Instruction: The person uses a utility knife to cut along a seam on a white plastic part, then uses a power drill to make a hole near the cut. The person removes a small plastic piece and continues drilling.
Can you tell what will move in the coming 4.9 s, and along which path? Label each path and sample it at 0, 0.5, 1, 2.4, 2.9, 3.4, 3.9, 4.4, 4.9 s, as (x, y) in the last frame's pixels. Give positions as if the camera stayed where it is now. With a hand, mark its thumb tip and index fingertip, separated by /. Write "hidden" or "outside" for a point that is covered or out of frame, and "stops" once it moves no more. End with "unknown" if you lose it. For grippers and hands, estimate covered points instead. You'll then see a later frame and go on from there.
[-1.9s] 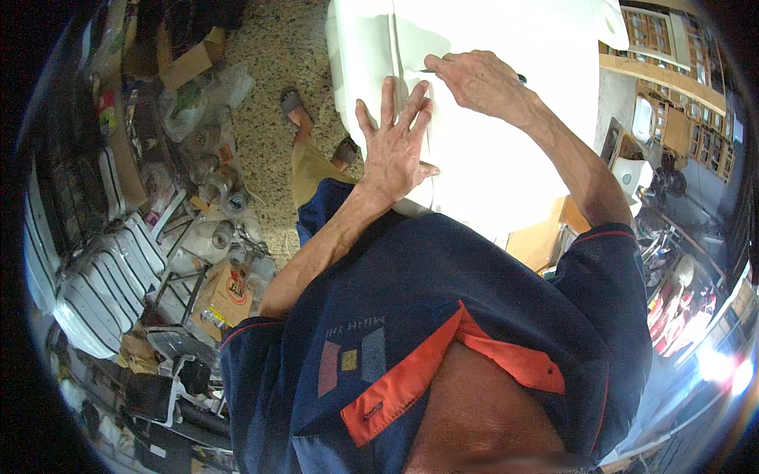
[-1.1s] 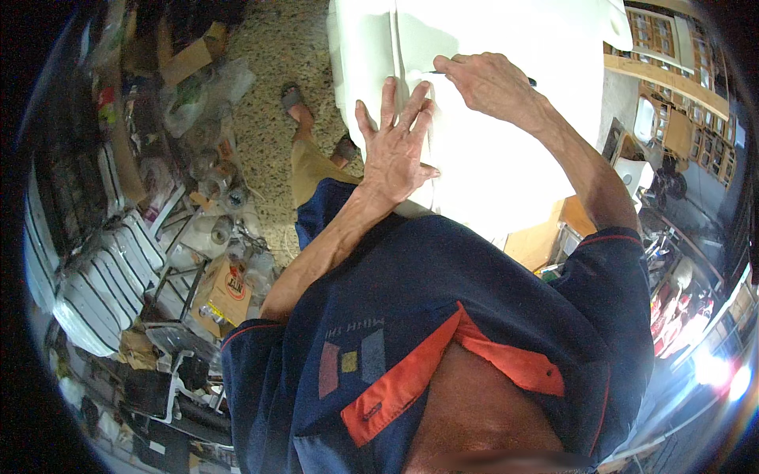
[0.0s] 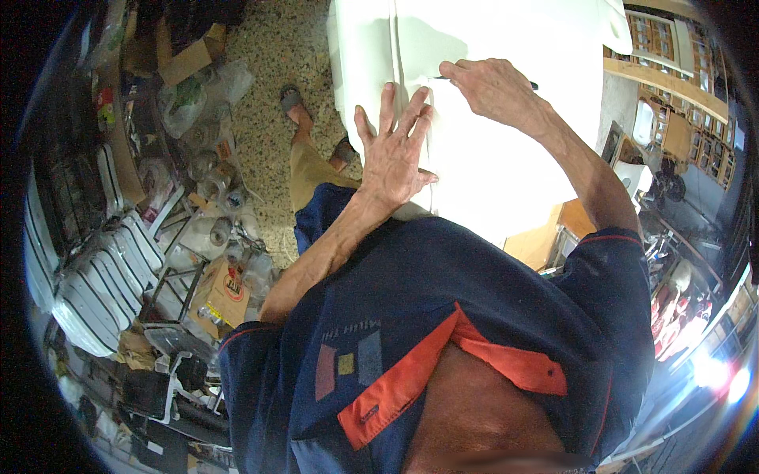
blue utility knife: (483, 81) (485, 82) (488, 82) (481, 133) (477, 88) (477, 79) (477, 70) stops
left hand: (431, 182)/(428, 112) (431, 184)/(430, 113) (432, 184)/(431, 113) (412, 78)/(406, 75) (415, 82)/(413, 73) (418, 81)/(418, 74) stops
right hand: (462, 78)/(453, 70) (467, 80)/(458, 71) (471, 79)/(461, 71) (487, 104)/(479, 105) (469, 86)/(463, 75) (465, 79)/(463, 76) (461, 70)/(466, 75) (474, 73)/(467, 74) (463, 70)/(458, 71)

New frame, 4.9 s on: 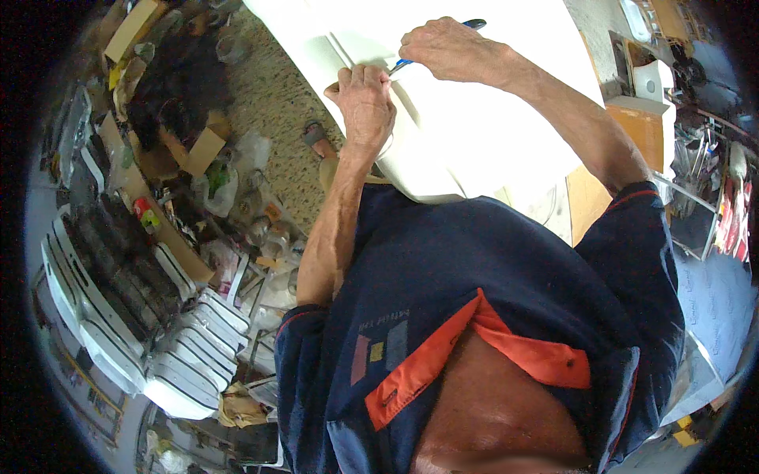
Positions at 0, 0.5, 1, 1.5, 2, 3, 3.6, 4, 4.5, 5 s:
blue utility knife: (429, 49) (426, 46) (426, 45) (463, 87) (462, 143) (423, 285) (467, 254) (463, 139) (428, 110) (439, 64)
left hand: (386, 85)/(383, 78) (387, 85)/(384, 79) (387, 85)/(385, 79) (367, 89)/(373, 73) (377, 84)/(375, 79) (372, 62)/(376, 58) (379, 68)/(381, 66) (386, 75)/(378, 69) stops
right hand: (418, 53)/(415, 57) (417, 52)/(422, 56) (414, 50)/(423, 55) (449, 93)/(456, 88) (447, 145)/(462, 149) (438, 272)/(437, 275) (480, 248)/(491, 245) (456, 142)/(466, 121) (427, 117)/(423, 94) (441, 66)/(422, 60)

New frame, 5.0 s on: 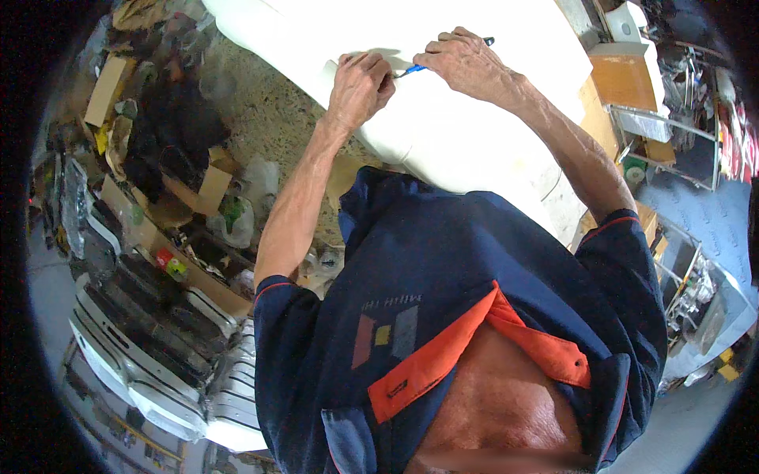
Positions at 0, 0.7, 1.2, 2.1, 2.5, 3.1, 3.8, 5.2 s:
blue utility knife: (436, 59) (431, 58) (436, 59) (466, 66) (446, 51) (439, 46) (433, 49) (458, 106)
left hand: (385, 80)/(384, 74) (388, 78)/(388, 73) (389, 79)/(385, 76) (400, 88)/(395, 85) (401, 87)/(398, 84) (403, 86)/(400, 83) (405, 88)/(402, 86) (386, 83)/(383, 80)
right hand: (439, 61)/(419, 58) (435, 59)/(424, 56) (438, 59)/(425, 54) (471, 75)/(449, 58) (460, 50)/(430, 49) (448, 39)/(421, 46) (447, 38)/(427, 45) (446, 91)/(440, 68)

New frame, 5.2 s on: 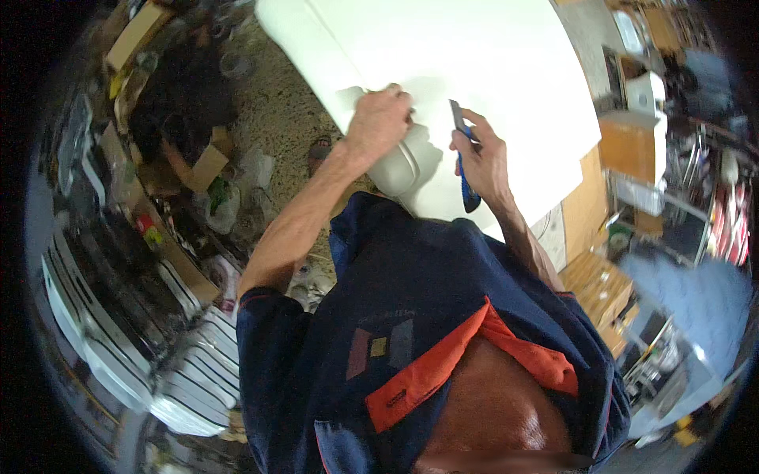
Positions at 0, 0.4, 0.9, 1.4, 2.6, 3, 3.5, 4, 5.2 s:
blue utility knife: (466, 156) (448, 157) (434, 149) (433, 147) (434, 142) (431, 142) (434, 146) stops
left hand: (403, 117)/(401, 113) (396, 112)/(396, 107) (401, 110)/(394, 105) (404, 108)/(395, 104) (400, 105)/(385, 96) (399, 108)/(384, 97) (398, 107)/(383, 98) (405, 130)/(405, 125) (404, 128)/(403, 123)
right hand: (458, 139)/(458, 115) (444, 155)/(441, 128) (429, 148)/(422, 118) (429, 146)/(422, 117) (432, 148)/(420, 116) (432, 153)/(420, 118) (435, 156)/(422, 124) stops

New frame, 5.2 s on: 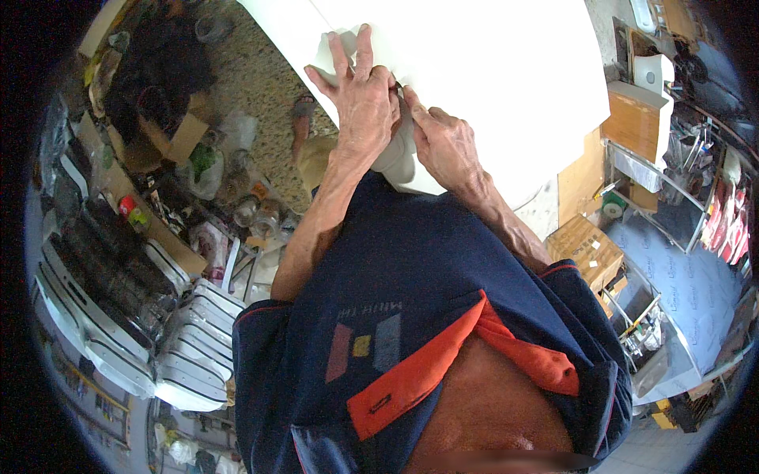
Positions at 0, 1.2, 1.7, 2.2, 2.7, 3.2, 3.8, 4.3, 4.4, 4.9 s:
blue utility knife: (421, 118) (429, 124) (428, 126) (422, 120) (418, 115) (417, 115) (420, 117) (421, 122) (425, 124) (446, 128)
right hand: (420, 124)/(409, 87) (425, 132)/(414, 96) (424, 126)/(417, 88) (422, 125)/(411, 88) (413, 126)/(409, 86) (420, 123)/(410, 88) (420, 122)/(407, 87) (421, 122)/(408, 89) (421, 122)/(407, 88) (436, 121)/(432, 87)

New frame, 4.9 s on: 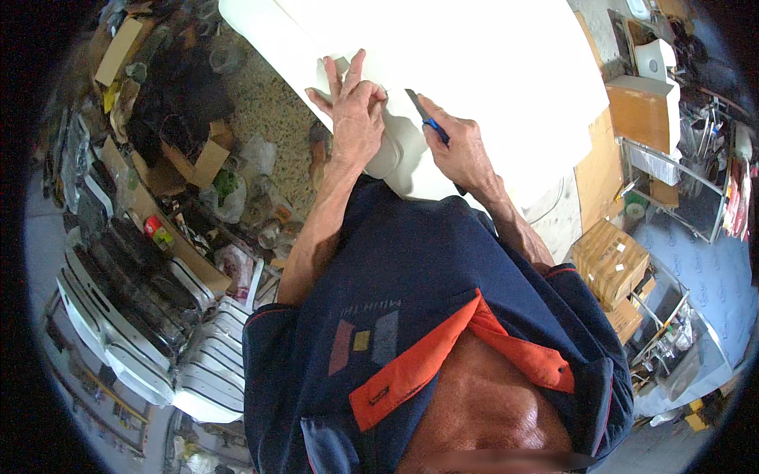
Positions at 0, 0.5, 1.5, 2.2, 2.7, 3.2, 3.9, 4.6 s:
blue utility knife: (438, 132) (422, 131) (418, 130) (420, 134) (500, 149) (463, 192) (390, 215) (386, 216)
left hand: (379, 105)/(379, 100) (383, 103)/(382, 102) (383, 102)/(385, 102) (377, 102)/(381, 102) (366, 95)/(375, 93) (370, 96)/(377, 96) (373, 101)/(392, 91) (372, 93)/(382, 91)
right hand: (427, 126)/(420, 95) (416, 132)/(404, 102) (414, 127)/(398, 98) (415, 130)/(400, 102) (497, 139)/(500, 126) (464, 177)/(469, 169) (386, 204)/(396, 201) (380, 206)/(397, 202)

